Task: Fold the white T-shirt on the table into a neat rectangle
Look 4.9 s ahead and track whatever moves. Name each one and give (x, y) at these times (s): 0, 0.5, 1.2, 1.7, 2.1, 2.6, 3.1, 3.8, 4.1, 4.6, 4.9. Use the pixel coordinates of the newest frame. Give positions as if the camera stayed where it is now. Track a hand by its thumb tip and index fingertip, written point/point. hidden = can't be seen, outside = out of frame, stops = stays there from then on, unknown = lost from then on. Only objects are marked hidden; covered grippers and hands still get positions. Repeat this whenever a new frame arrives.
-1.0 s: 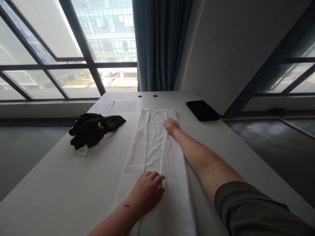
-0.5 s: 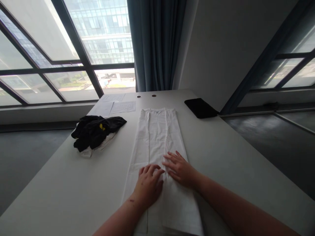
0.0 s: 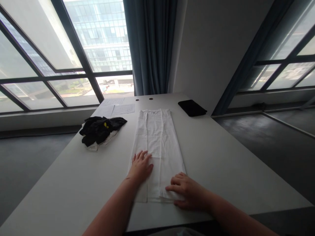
white T-shirt: (156, 148) (156, 148) (156, 148) (156, 148) (156, 147) (159, 146) (160, 147) (162, 149) (162, 144) (160, 141) (160, 141)
left hand: (150, 165)/(152, 156) (163, 187)/(159, 189) (167, 203)/(167, 194) (165, 205)/(168, 199) (141, 199)/(143, 195) (155, 194)/(158, 192) (133, 189)/(141, 185) (138, 175)/(142, 171) (140, 148)/(142, 146) (139, 145)/(138, 148) (137, 147)/(136, 148)
right hand: (174, 203)/(166, 190) (194, 199)/(190, 200) (190, 199)/(185, 196) (186, 199)/(185, 201) (188, 194)/(187, 197) (192, 196)/(183, 188) (200, 183)/(189, 178) (201, 176)/(196, 179) (188, 147)/(185, 150) (180, 142)/(181, 143) (179, 140)/(180, 141)

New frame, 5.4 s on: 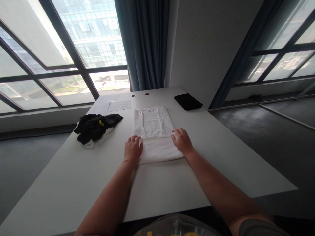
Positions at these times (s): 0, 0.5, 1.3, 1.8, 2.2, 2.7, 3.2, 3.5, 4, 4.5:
white T-shirt: (155, 136) (155, 136) (155, 136) (155, 136) (155, 136) (155, 136) (155, 136) (154, 136) (154, 137) (155, 149)
left hand: (141, 143)/(141, 138) (147, 145)/(143, 138) (140, 145)/(141, 139) (141, 143)/(141, 136) (129, 138)/(127, 132) (151, 159)/(149, 159) (154, 162)/(153, 160) (136, 164)/(141, 159) (134, 165)/(142, 160) (131, 187)/(141, 180)
right hand: (172, 136)/(172, 132) (161, 144)/(163, 136) (165, 142)/(166, 134) stops

